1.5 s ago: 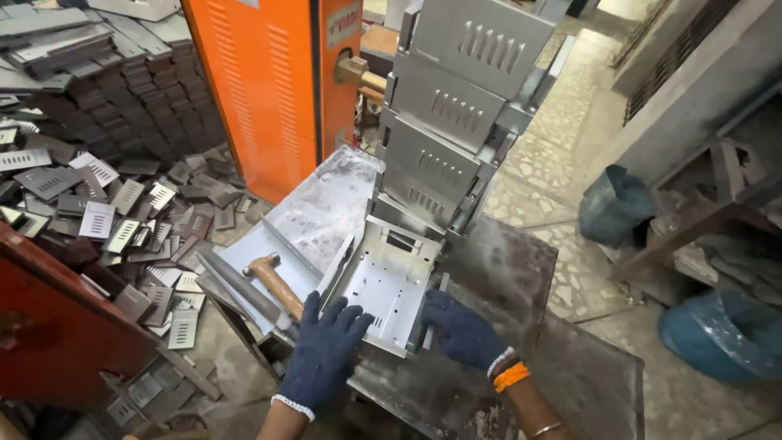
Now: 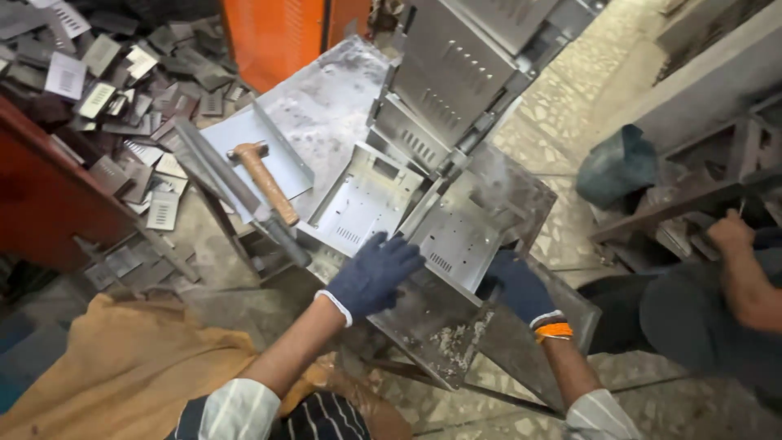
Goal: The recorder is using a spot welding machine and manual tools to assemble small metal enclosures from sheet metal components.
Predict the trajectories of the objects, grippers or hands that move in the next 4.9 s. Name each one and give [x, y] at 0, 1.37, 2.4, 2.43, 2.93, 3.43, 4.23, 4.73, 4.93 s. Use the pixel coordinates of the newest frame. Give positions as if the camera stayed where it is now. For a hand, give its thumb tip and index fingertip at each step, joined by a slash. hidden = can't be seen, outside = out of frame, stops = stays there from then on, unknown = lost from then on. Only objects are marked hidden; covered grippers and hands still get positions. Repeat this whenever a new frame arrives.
vented sheet metal enclosure: [458, 238] hidden hidden hidden hidden hidden outside stops
left hand: [393, 303]/[422, 265] outside outside outside outside outside outside outside outside
right hand: [502, 283]/[486, 269] outside unknown

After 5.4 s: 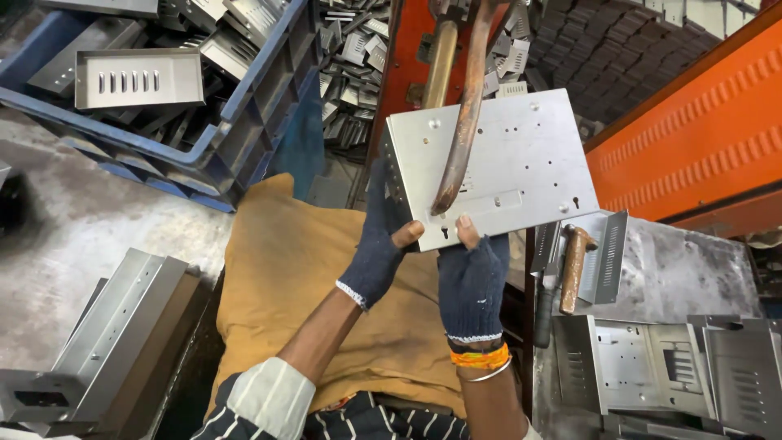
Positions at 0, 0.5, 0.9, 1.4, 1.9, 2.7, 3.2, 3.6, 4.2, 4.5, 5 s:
perforated sheet metal chassis: [491, 169] [488, 153] [495, 150] [489, 148] [498, 153] [493, 187] [507, 171] [510, 166] [507, 151] [495, 158] [470, 160]
small louvered metal panel: [397, 183] [404, 168] [406, 166] [402, 161] [409, 165] [443, 261] [461, 259] [466, 261] [494, 246] [491, 250] [449, 256]
left hand: [423, 226]/[382, 160] [431, 240]/[387, 145] [435, 245]/[388, 143] [432, 239]/[384, 144] [436, 243]/[388, 147] [397, 211]/[414, 171] [416, 215]/[433, 202] [412, 221]/[428, 211] [454, 244]/[442, 183] [449, 249]/[429, 191] [396, 241]/[392, 188]
right hand: [464, 223]/[460, 203] [467, 204]/[458, 187] [475, 208]/[478, 179] [466, 222]/[466, 195] [475, 207]/[475, 184] [529, 239]/[521, 213] [518, 228]/[535, 192] [534, 208]/[540, 176] [549, 176]/[534, 160] [540, 183]/[530, 158] [511, 193]/[512, 165]

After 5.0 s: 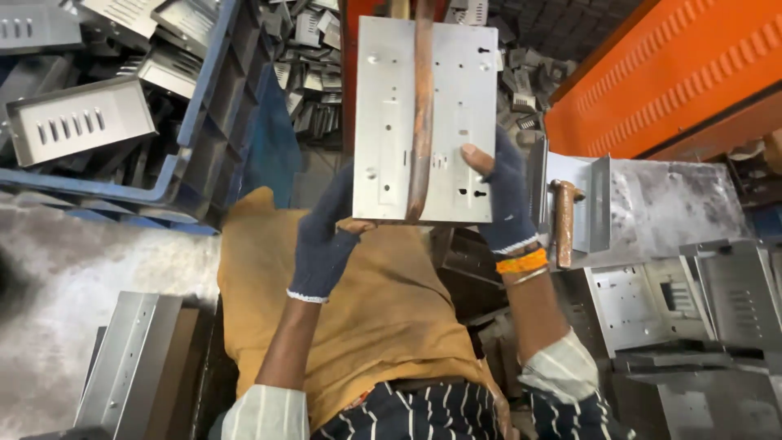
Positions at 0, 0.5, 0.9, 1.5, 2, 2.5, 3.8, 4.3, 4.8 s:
perforated sheet metal chassis: [425, 120] [387, 123] [430, 136] [497, 162] [495, 163] [485, 186] [315, 145] [323, 142] [347, 156]
small louvered metal panel: [422, 222] [368, 222] [407, 221] [388, 186] [392, 182] [376, 205] [424, 184] [433, 180] [447, 193]
left hand: [366, 218]/[350, 164] [316, 214]/[307, 179] [368, 201]/[315, 163] [400, 201]/[385, 131] [401, 200]/[386, 128] [312, 182]/[351, 151] [375, 149]/[346, 146] [377, 155]/[361, 145] [390, 158]/[369, 165]
right hand: [472, 146]/[470, 118] [439, 152]/[440, 128] [474, 161]/[459, 147] [435, 159]/[451, 178] [440, 172]/[461, 181] [432, 187]/[451, 204] [398, 213]/[425, 146] [424, 202]/[436, 140] [465, 183]/[459, 145]

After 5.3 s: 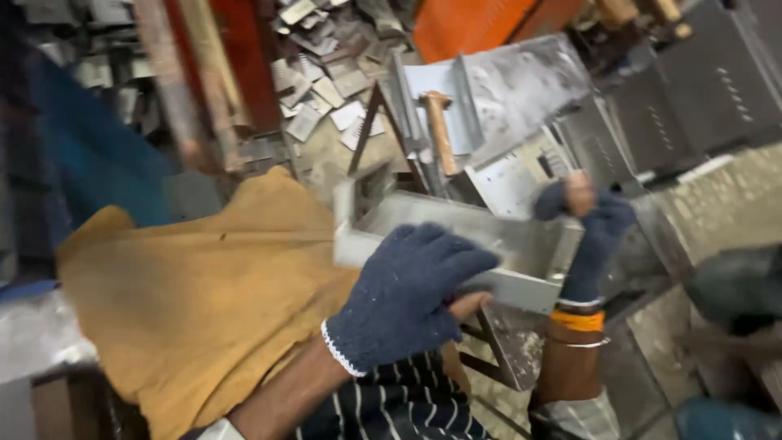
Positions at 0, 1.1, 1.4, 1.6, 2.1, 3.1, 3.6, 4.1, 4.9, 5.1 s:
perforated sheet metal chassis: [458, 244] [642, 266] [489, 249] stops
small louvered metal panel: [562, 254] [562, 297] [574, 298] [574, 298] hidden hidden hidden hidden hidden hidden
perforated sheet metal chassis: hidden hidden hidden hidden outside outside [159, 127] [187, 164] [208, 168] [222, 162]
small louvered metal panel: outside outside outside outside outside outside [112, 219] [222, 218] [242, 214] [241, 208]
left hand: [481, 296]/[483, 266] [506, 288]/[519, 277] [451, 244]/[448, 240] [323, 233]/[334, 230] [26, 432]/outside outside [123, 219]/[121, 214] [211, 214]/[251, 229] [202, 195]/[248, 184] [208, 184]/[255, 180]
right hand: [572, 185]/[555, 206] [656, 285]/[658, 306] [478, 217]/[485, 219] [346, 234]/[350, 229] [114, 369]/[126, 353] [308, 244]/[308, 198] [320, 153]/[317, 134] [303, 215]/[316, 178] [314, 214]/[322, 180] [308, 213]/[317, 173]

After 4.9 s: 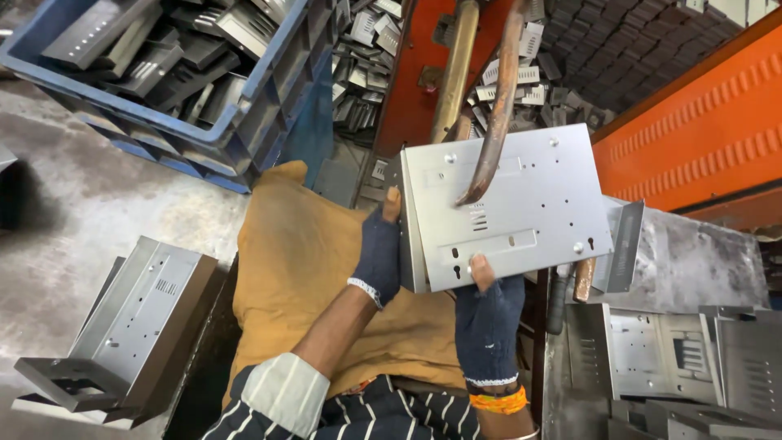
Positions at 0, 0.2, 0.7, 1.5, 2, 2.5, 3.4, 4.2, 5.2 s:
perforated sheet metal chassis: [507, 208] [507, 206] [519, 153] [532, 137] [537, 169] [542, 149] [519, 130] [465, 133] [545, 203]
small louvered metal panel: [408, 222] [411, 218] [425, 167] [438, 150] [485, 248] [486, 238] [515, 228] [446, 229] [441, 201]
left hand: [389, 191]/[418, 198] [398, 185]/[425, 199] [452, 215]/[404, 137] [455, 177]/[422, 114] [439, 192]/[459, 159] [439, 192]/[458, 175] [467, 219]/[454, 167] [386, 224]/[384, 164] [453, 222]/[440, 144]
right hand: [479, 262]/[493, 234] [477, 259]/[494, 227] [501, 210]/[504, 182] [506, 187]/[520, 156] [558, 205]/[554, 181] [554, 193]/[560, 165] [560, 149]/[546, 127] [508, 165]/[503, 134] [484, 205]/[501, 213]

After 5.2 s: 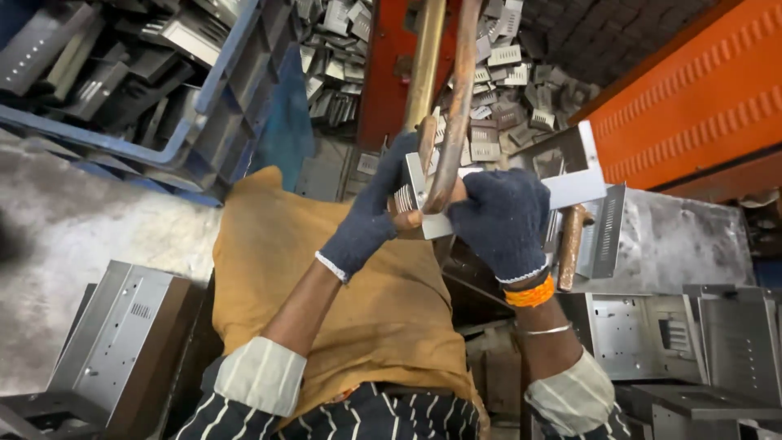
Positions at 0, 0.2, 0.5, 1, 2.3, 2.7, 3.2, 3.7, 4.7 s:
perforated sheet metal chassis: [513, 189] [515, 185] [525, 185] [502, 245] [356, 158] [373, 155] [639, 386] outside outside
small louvered metal panel: [407, 196] [407, 196] [415, 189] [389, 246] [459, 201] [468, 196] outside outside outside
left hand: [422, 216]/[405, 136] [422, 223]/[407, 139] [423, 209]/[417, 141] [307, 219]/[334, 197] [428, 173]/[396, 172] [440, 165]/[405, 172] outside outside [620, 410]/[624, 401]
right hand: [453, 196]/[470, 203] [451, 199]/[472, 204] [448, 191]/[466, 196] [458, 227]/[471, 253] [467, 208]/[473, 162] [508, 187]/[475, 157] outside outside [599, 344]/[616, 336]

